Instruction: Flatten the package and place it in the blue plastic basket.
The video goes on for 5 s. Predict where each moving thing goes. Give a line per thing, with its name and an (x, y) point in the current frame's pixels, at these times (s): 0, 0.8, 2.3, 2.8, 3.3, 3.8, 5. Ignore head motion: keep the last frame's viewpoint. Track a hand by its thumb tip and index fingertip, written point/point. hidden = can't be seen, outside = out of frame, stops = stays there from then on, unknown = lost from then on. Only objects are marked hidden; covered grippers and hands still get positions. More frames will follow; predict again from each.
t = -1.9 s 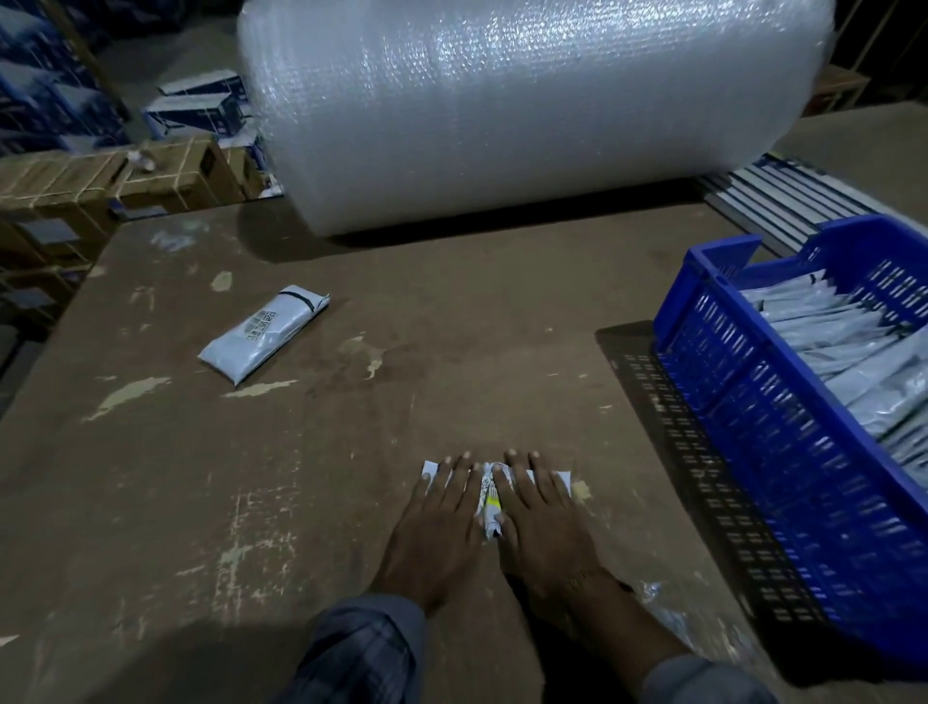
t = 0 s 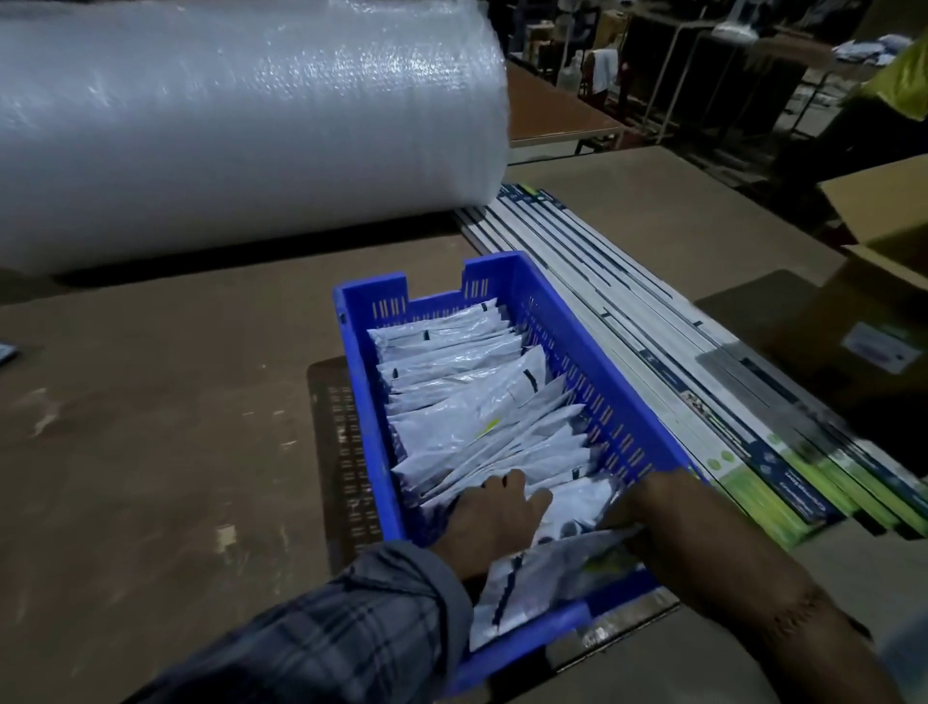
white plastic package with yellow mark: (548, 578) (524, 591) hidden hidden hidden hidden hidden
white plastic package with black stripe and printed label: (6, 353) (6, 353) (11, 385) (122, 429) (206, 582) (219, 583) (227, 593)
left hand: (520, 502)/(522, 488) (528, 545)/(509, 496) outside outside (8, 661)/(18, 611) (32, 588)/(38, 551) (24, 586)/outside
right hand: (608, 531)/(599, 541) (583, 578)/(573, 553) (66, 501)/(87, 481) (52, 499)/(75, 473) (112, 570)/(140, 543) (98, 585)/(105, 551) (105, 591)/(136, 544)

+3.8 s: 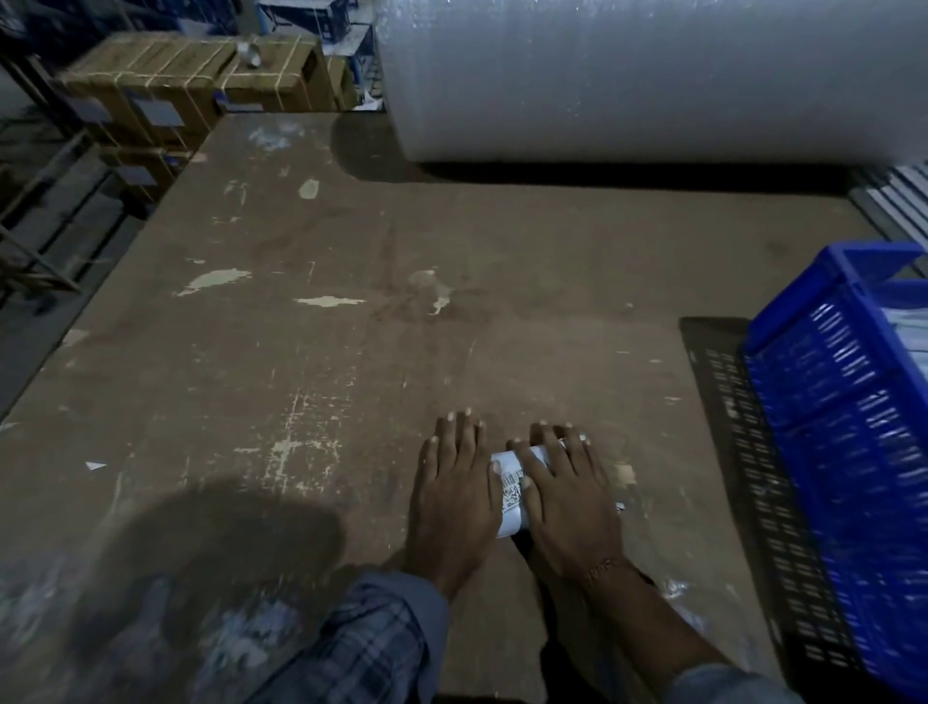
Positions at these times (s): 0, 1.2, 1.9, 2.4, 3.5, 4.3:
white plastic package with black stripe and printed label: (515, 489) (502, 512) (515, 523) (521, 530) outside outside
left hand: (487, 461)/(472, 425) (471, 454)/(444, 412) (506, 477)/(480, 430) (490, 478)/(468, 433) (755, 495)/(732, 487) outside
right hand: (535, 480)/(523, 446) (536, 486)/(545, 450) (539, 478)/(550, 442) (533, 504)/(543, 455) (799, 520)/(807, 495) outside

